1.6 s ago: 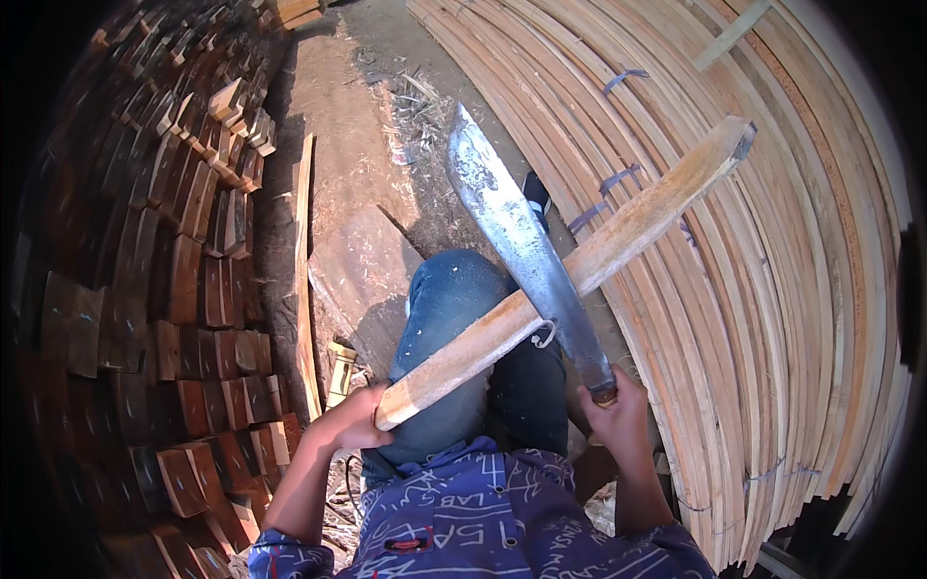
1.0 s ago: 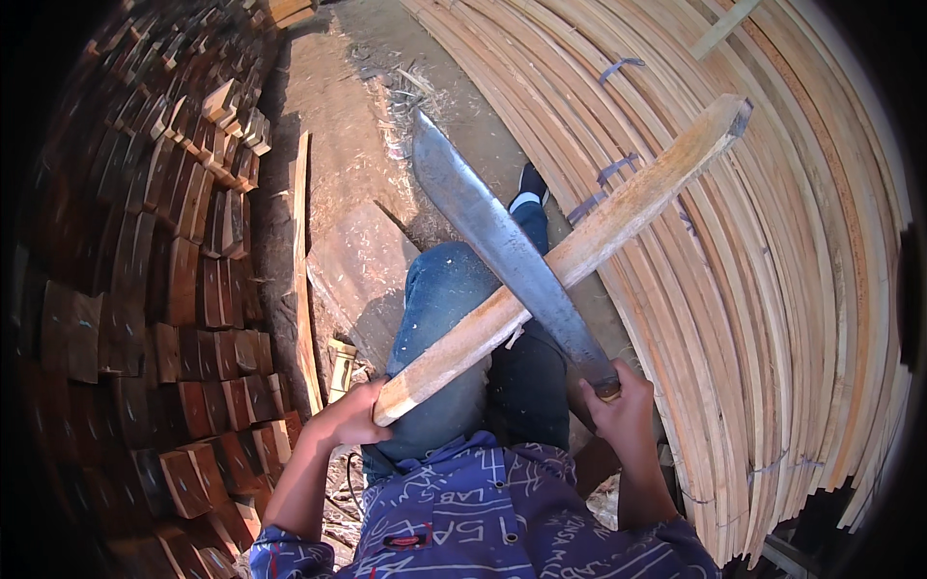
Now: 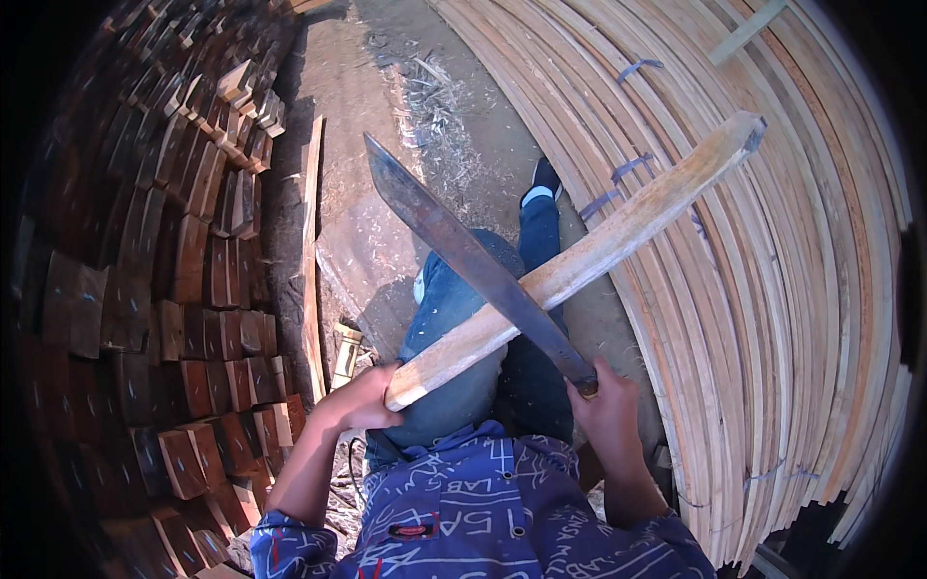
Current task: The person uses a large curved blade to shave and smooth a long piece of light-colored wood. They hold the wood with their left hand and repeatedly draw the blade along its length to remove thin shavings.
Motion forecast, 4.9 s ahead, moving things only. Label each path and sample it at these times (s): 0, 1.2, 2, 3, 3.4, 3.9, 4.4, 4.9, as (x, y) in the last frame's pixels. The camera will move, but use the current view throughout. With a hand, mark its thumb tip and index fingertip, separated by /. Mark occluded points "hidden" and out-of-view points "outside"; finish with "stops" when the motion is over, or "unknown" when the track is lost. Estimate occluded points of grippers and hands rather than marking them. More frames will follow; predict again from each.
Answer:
large curved machete: (481, 271) (451, 311) (442, 295) (621, 234) (558, 245) (576, 260) (596, 244) (587, 236)
long light-colored wooden plank: (558, 278) (558, 274) (558, 261) (569, 271) (579, 269) (531, 311) (530, 313) (528, 301)
left hand: (400, 419)/(413, 378) (392, 420)/(411, 381) (381, 417)/(411, 377) (414, 413)/(397, 370) (416, 408)/(392, 369) (435, 465)/(413, 380) outside outside
right hand: (571, 378)/(587, 364) (563, 393)/(571, 380) (548, 389)/(560, 376) (593, 370)/(604, 368) (542, 363)/(555, 357) (513, 331)/(535, 319) (522, 341)/(546, 324) (516, 338)/(539, 321)

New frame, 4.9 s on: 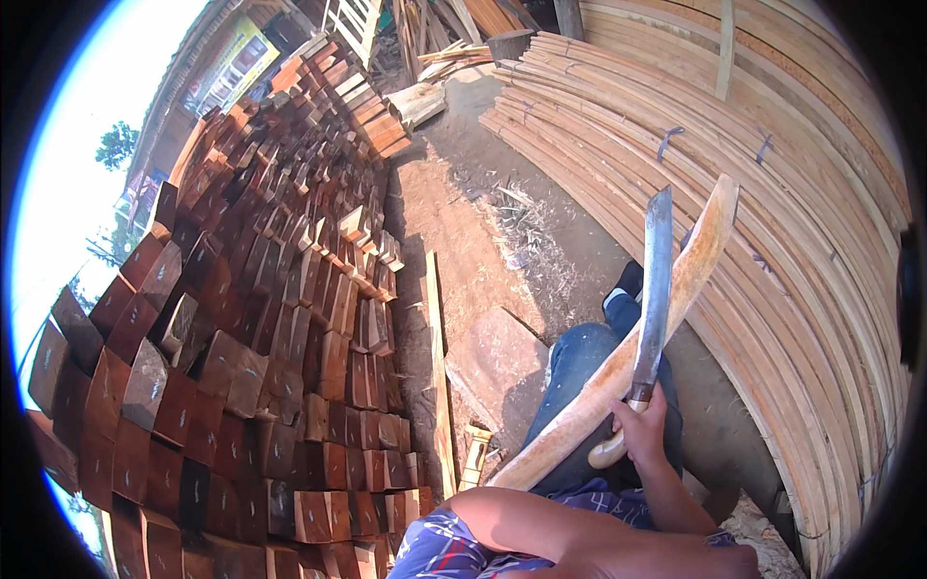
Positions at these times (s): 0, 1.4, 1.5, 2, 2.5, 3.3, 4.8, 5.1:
large curved machete: (655, 307) (608, 292) (560, 330) (622, 248) (599, 266) (660, 148) (607, 229) (587, 274)
long light-colored wooden plank: (620, 369) (630, 337) (630, 335) (608, 318) (595, 313) (600, 296) (617, 317) (613, 307)
left hand: outside (521, 470)/(524, 449) (522, 470)/(524, 448) (519, 472)/(522, 446) (507, 480)/(513, 449) (511, 483)/(511, 449) (514, 484)/(528, 461) (513, 477)/(525, 461)
right hand: (614, 401)/(632, 384) (636, 390)/(649, 383) (637, 392)/(647, 384) (700, 319)/(706, 312) (692, 285)/(703, 280) (725, 232)/(731, 229) (681, 299)/(688, 287) (684, 284)/(688, 276)

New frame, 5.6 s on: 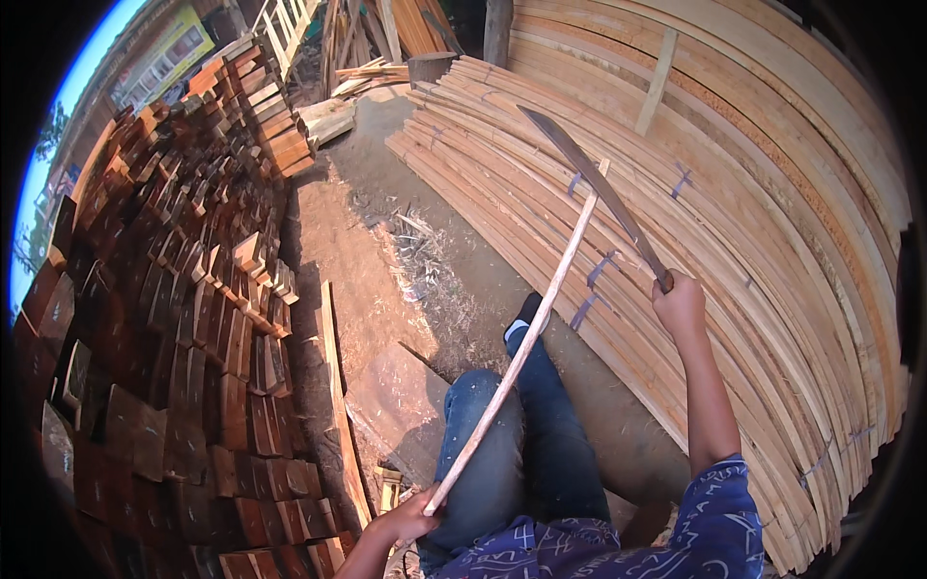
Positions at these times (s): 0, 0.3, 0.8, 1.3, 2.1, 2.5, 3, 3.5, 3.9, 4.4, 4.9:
large curved machete: (608, 195) (480, 328) (611, 191) (606, 197) (682, 326) (669, 274) (600, 317) (638, 258) (625, 276) (649, 275) (681, 282)
long light-colored wooden plank: (526, 345) (518, 352) (531, 347) (527, 347) (552, 357) (560, 361) (550, 366) (565, 363) (562, 370) (572, 373) (572, 366)
left hand: (437, 523)/(445, 505) (434, 527)/(441, 508) (435, 525)/(441, 505) (431, 527)/(436, 507) (433, 513)/(430, 487) (422, 504)/(422, 478) (417, 501)/(408, 485) (422, 496)/(413, 481) (419, 502)/(413, 484) (420, 500)/(417, 480) (425, 501)/(421, 479)
right hand: (656, 288)/(664, 286) (594, 336)/(598, 329) (653, 291)/(660, 301) (660, 279)/(668, 286) (623, 409)/(634, 420) (625, 402)/(640, 408) (580, 439)/(593, 447) (632, 382)/(639, 387) (624, 387)/(638, 401) (641, 389)/(653, 405) (639, 401)/(651, 415)

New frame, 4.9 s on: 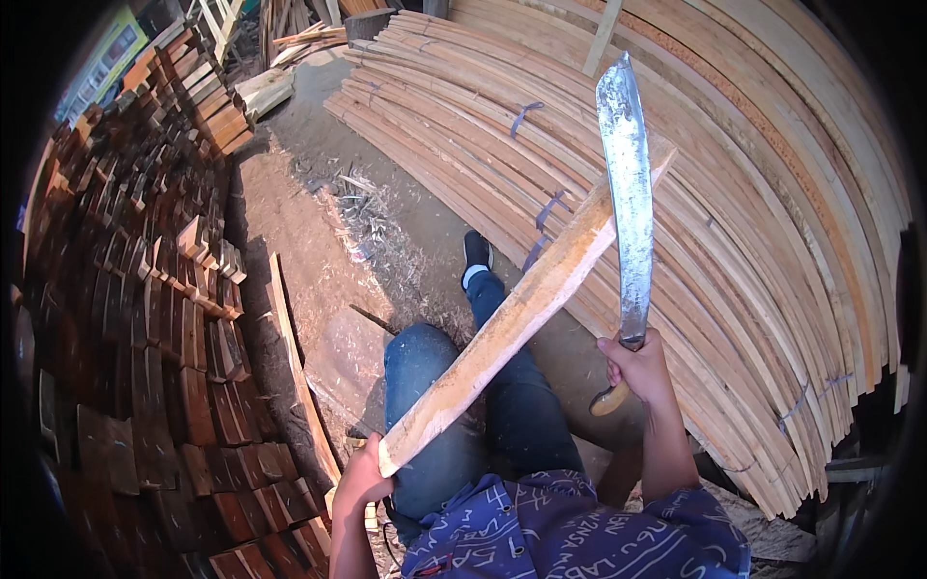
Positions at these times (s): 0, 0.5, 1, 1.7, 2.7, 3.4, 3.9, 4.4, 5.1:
large curved machete: (633, 217) (568, 250) (622, 225) (608, 239) (558, 296) (612, 290) (597, 278) (535, 287) (531, 301)
long light-colored wooden plank: (524, 313) (509, 312) (516, 312) (515, 314) (369, 273) (349, 251) (320, 287) (451, 352) (432, 390)
left hand: (390, 469)/(383, 447) (389, 472)/(382, 449) (388, 469)/(381, 448) (386, 470)/(379, 446) (360, 232)/(391, 187) (324, 229)/(335, 196) (335, 291)/(333, 271) (431, 374)/(425, 347) (443, 387)/(437, 368)
right hand: (597, 345)/(612, 360) (591, 368)/(605, 380) (601, 358)/(615, 370) (597, 375)/(610, 382) (487, 430)/(500, 442) (527, 421)/(544, 429) (538, 399)/(539, 406) (562, 412)/(567, 413) (561, 389)/(567, 381)

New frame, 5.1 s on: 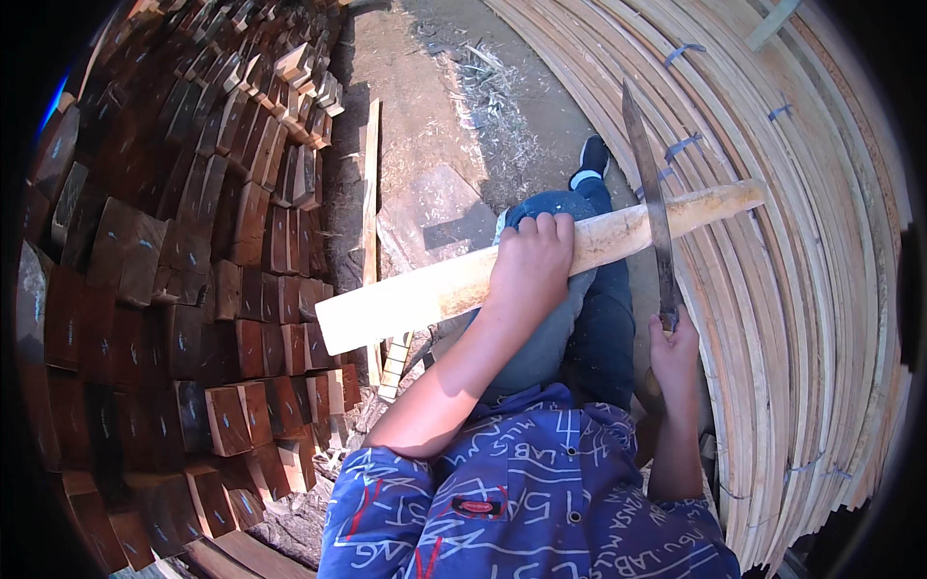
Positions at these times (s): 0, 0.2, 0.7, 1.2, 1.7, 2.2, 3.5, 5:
large curved machete: (658, 214) (619, 215) (543, 246) (702, 175) (554, 219) (603, 190) (560, 189) (577, 160)
long light-colored wooden plank: (536, 261) (556, 266) (591, 255) (598, 250) (605, 239) (602, 230) (587, 206) (593, 206)
left hand: (547, 262)/(552, 238) (519, 285)/(520, 258) (501, 327)/(494, 292) (493, 325)/(485, 294) (489, 324)/(483, 294) (475, 318)/(468, 288) (471, 312)/(454, 286) (455, 321)/(447, 292)
right hand: (655, 316)/(661, 311) (650, 323)/(662, 315) (638, 299)/(649, 297) (738, 270)/(748, 280) (648, 282)/(659, 278) (700, 268)/(707, 267) (670, 245)/(680, 240) (686, 231)/(691, 230)

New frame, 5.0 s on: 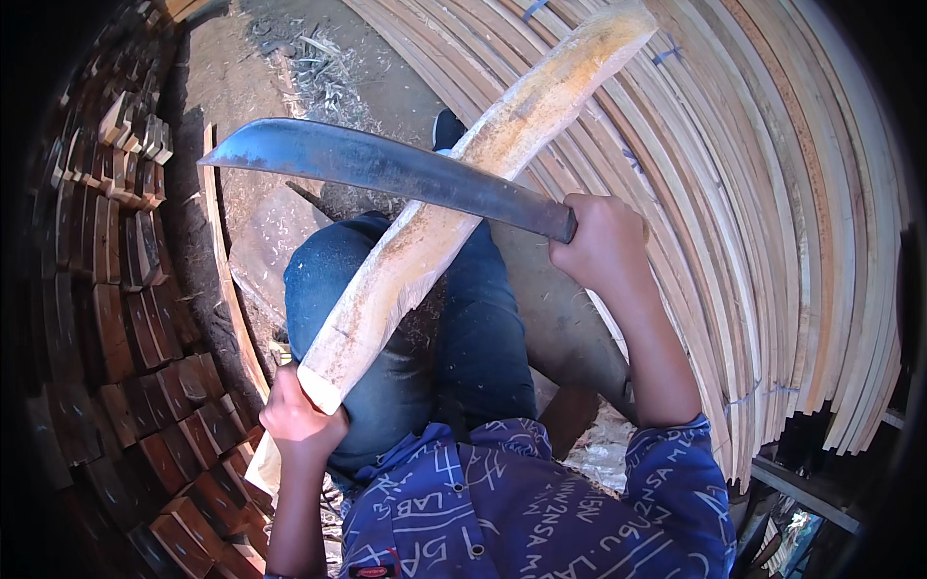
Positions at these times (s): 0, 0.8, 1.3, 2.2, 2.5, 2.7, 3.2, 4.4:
large curved machete: (408, 172) (480, 100) (549, 89) (613, 66) (397, 149) (496, 65) (395, 171) (480, 31)
long light-colored wooden plank: (442, 217) (451, 214) (450, 225) (451, 219) (447, 206) (437, 197) (434, 199) (410, 194)
right hand: (563, 235)/(570, 230) (585, 216)/(593, 221) (616, 202)/(621, 205) (654, 184)/(659, 193) (565, 224)/(577, 225) (607, 187)/(611, 182) (555, 225)/(568, 218) (610, 154)/(622, 158)

